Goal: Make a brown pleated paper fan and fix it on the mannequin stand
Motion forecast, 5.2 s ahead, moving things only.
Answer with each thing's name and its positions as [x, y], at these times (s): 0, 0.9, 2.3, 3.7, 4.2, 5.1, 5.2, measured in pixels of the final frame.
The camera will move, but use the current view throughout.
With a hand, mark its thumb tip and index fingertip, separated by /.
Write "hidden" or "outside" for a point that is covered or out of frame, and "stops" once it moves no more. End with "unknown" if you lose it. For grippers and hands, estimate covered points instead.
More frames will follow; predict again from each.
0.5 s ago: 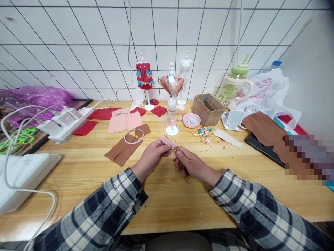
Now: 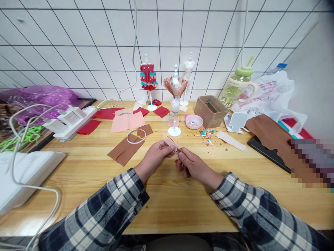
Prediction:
small black thread snips: [180, 155] [179, 148] [179, 153] [179, 153] [179, 153] [183, 161] [183, 161]

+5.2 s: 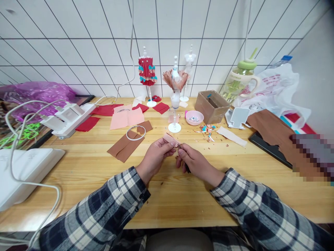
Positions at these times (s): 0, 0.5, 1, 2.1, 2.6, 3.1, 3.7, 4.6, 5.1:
small black thread snips: [183, 158] [185, 158] [179, 147] [180, 148] [180, 147] [180, 147] [179, 147] [180, 147] [181, 143]
right hand: [178, 150]/[176, 155] [179, 149]/[180, 158] [181, 149]/[183, 158] [180, 148]/[186, 158] [180, 148]/[186, 158] [179, 148]/[185, 158] [177, 151]/[179, 156] [178, 149]/[179, 156] [181, 145]/[183, 154]

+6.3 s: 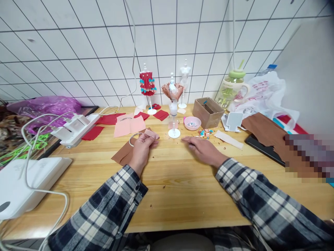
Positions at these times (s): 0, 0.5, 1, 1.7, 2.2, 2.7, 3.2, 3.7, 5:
pink and brown folded paper: [151, 135] [154, 136] [175, 147] [179, 149] [176, 147] [179, 154] [179, 152] [178, 148] [178, 155]
small black thread snips: [183, 140] [183, 140] [187, 152] [189, 152] [189, 152] [189, 152] [189, 152] [189, 152] hidden
left hand: [157, 136]/[155, 137] [160, 137]/[158, 139] [178, 151]/[178, 153] [178, 149]/[176, 151] [174, 146]/[173, 150] [175, 152]/[173, 155] [173, 149]/[170, 151] [171, 147]/[171, 147] [180, 157]/[181, 157]
right hand: [188, 146]/[181, 141] [184, 145]/[181, 141] [178, 150]/[175, 146] [183, 146]/[180, 146] [187, 141]/[186, 145] [181, 150]/[181, 148] [184, 149]/[181, 148] [186, 145]/[187, 135] [182, 151]/[181, 153]

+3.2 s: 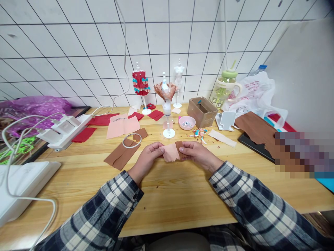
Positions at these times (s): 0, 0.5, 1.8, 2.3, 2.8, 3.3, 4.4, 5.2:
left hand: [166, 149]/[165, 152] [165, 148]/[165, 148] [175, 157]/[175, 157] [175, 159]/[173, 159] [175, 158]/[173, 158] [174, 157]/[172, 151] [172, 157]/[172, 149] [178, 163]/[175, 164]
right hand: [178, 149]/[175, 149] [180, 145]/[181, 135] [176, 152]/[175, 153] [180, 148]/[177, 148] [180, 149]/[177, 149] [175, 153]/[174, 147] [176, 157]/[173, 144] [178, 145]/[177, 146]

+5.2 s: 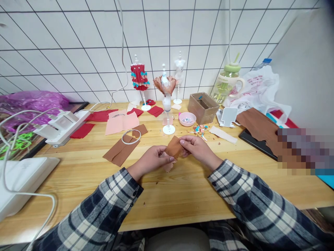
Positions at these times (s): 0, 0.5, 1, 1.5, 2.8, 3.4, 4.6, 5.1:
pink and brown folded paper: [173, 152] [171, 155] [169, 153] [171, 149] [163, 143] [165, 141] [167, 144] [167, 144]
small black thread snips: hidden hidden [185, 151] [185, 151] [181, 147] [186, 143] [178, 150] [178, 150]
left hand: [178, 159]/[175, 160] [177, 157]/[177, 158] [175, 153]/[176, 154] [176, 158]/[175, 158] [167, 146]/[167, 136] [171, 148]/[166, 136] [172, 151]/[169, 139] [173, 152]/[170, 138]
right hand: [178, 142]/[177, 143] [178, 145]/[173, 142] [178, 143]/[177, 144] [180, 141]/[181, 139] [182, 146]/[182, 146] [185, 138]/[184, 138] [179, 144]/[183, 156] [179, 144]/[183, 156]

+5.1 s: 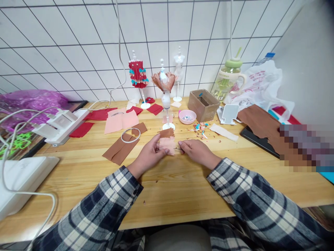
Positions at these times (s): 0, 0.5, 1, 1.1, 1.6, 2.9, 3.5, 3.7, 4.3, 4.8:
pink and brown folded paper: [167, 142] [167, 142] [166, 139] [166, 140] [166, 140] [167, 141] [168, 141] [169, 142] [173, 147] [173, 148]
small black thread snips: [178, 148] [179, 147] [178, 146] [178, 147] [178, 147] [186, 140] [186, 140] [186, 136] [190, 135] [188, 138]
left hand: [173, 150]/[170, 136] [172, 150]/[169, 138] [172, 149]/[167, 134] [172, 148]/[167, 133] [172, 148]/[166, 135] [172, 150]/[164, 133] [172, 150]/[164, 132] [173, 152]/[166, 134] [175, 154]/[177, 143] [174, 151]/[178, 145]
right hand: [179, 142]/[183, 154] [180, 141]/[185, 154] [179, 142]/[182, 153] [179, 142]/[182, 153] [179, 142]/[183, 153] [177, 145]/[176, 147] [177, 146]/[179, 147] [180, 138]/[181, 145] [180, 138]/[182, 141] [179, 140]/[180, 143]

